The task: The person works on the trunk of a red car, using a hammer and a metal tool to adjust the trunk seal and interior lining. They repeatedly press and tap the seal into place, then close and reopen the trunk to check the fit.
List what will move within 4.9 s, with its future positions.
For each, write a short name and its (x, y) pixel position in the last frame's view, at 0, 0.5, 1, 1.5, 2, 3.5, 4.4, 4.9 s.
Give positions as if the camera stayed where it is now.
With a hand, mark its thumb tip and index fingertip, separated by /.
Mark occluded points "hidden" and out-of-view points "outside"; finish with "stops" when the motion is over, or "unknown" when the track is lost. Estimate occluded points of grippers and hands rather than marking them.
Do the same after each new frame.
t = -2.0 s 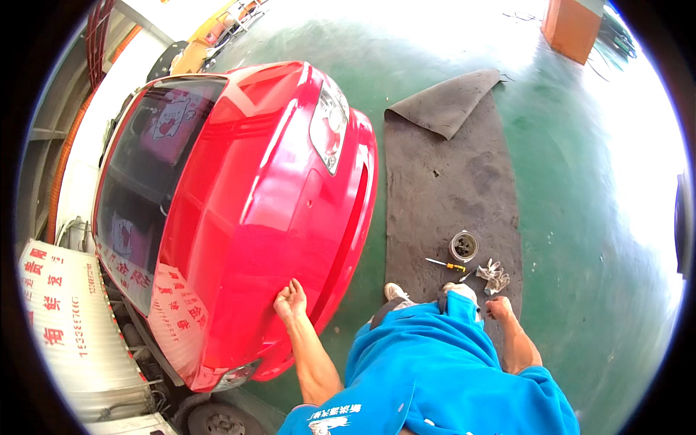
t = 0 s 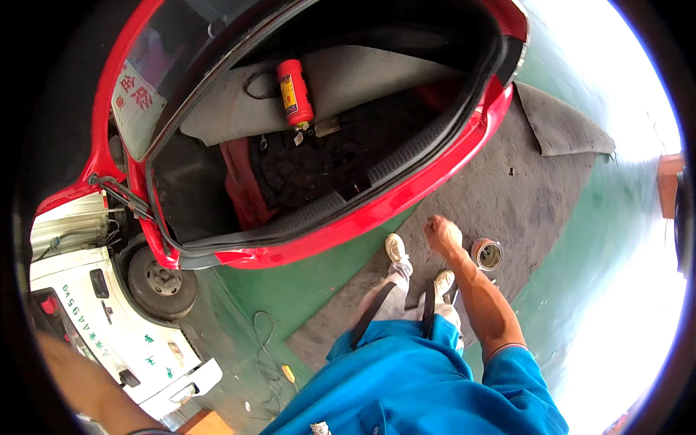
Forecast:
red car trunk lid: hidden hidden hidden (100, 103) (85, 104) hidden hidden hidden
small brown block: (327, 127) (327, 127) (327, 127) (327, 127) (327, 127) (338, 123) (383, 166) hidden
cigarette: hidden hidden hidden hidden hidden (259, 242) (324, 320) (316, 308)
right hand: (426, 226)/(430, 222) (386, 144)/(391, 139) (388, 145)/(394, 148) (386, 148)/(392, 150) (388, 147)/(394, 149) (346, 118)/(358, 115) (411, 153)/(414, 151) (464, 267)/(474, 264)

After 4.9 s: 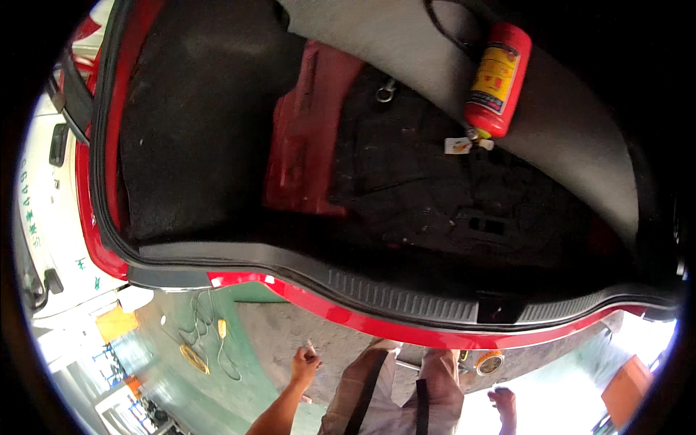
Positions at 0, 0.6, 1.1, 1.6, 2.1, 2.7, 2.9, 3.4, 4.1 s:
red fire extinguisher: (497, 83) (497, 83) (494, 81) (488, 85) (507, 117) (544, 24) (521, 11) stops
cigarette: (311, 349) (327, 367) (330, 363) (335, 356) (342, 345) (357, 351) (374, 350) (585, 312) hidden
left hand: (318, 356)/(314, 356) (331, 375)/(325, 375) (334, 398)/(331, 395) (306, 382)/(304, 378) (342, 356)/(343, 351) (358, 365)/(356, 360) (376, 364)/(375, 359) (583, 352)/(597, 331) (521, 272)/(530, 242)
right hand: (487, 395)/(493, 392) (485, 161)/(487, 161) (467, 141)/(470, 136) (482, 146)/(483, 135) (535, 182)/(529, 167) (513, 9)/(503, 7) (422, 176)/(427, 161) (518, 286)/(524, 277) (520, 289)/(526, 285)

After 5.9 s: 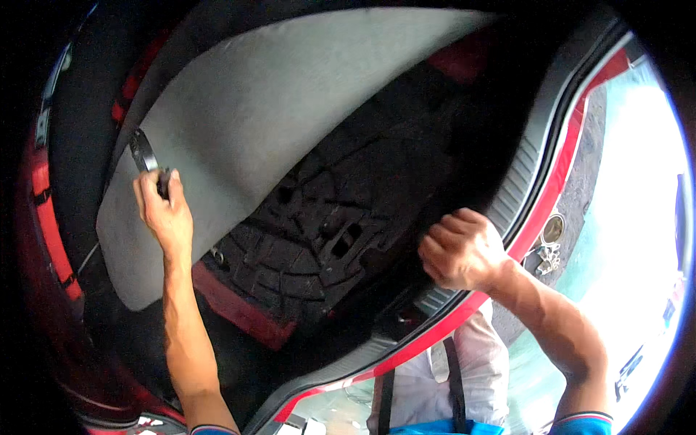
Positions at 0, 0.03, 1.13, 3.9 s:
black ring strap clamp: (148, 159) (149, 145) (274, 251) (297, 366)
gray trunk floor mat: (250, 125) (250, 125) (281, 184) (247, 317)
left hand: (171, 173)/(163, 168) (171, 160)/(164, 151) (352, 293)/(345, 289) (273, 390)/(262, 364)
right hand: (428, 255)/(435, 249) (427, 256)/(435, 250) (427, 260)/(434, 254) (408, 25)/outside

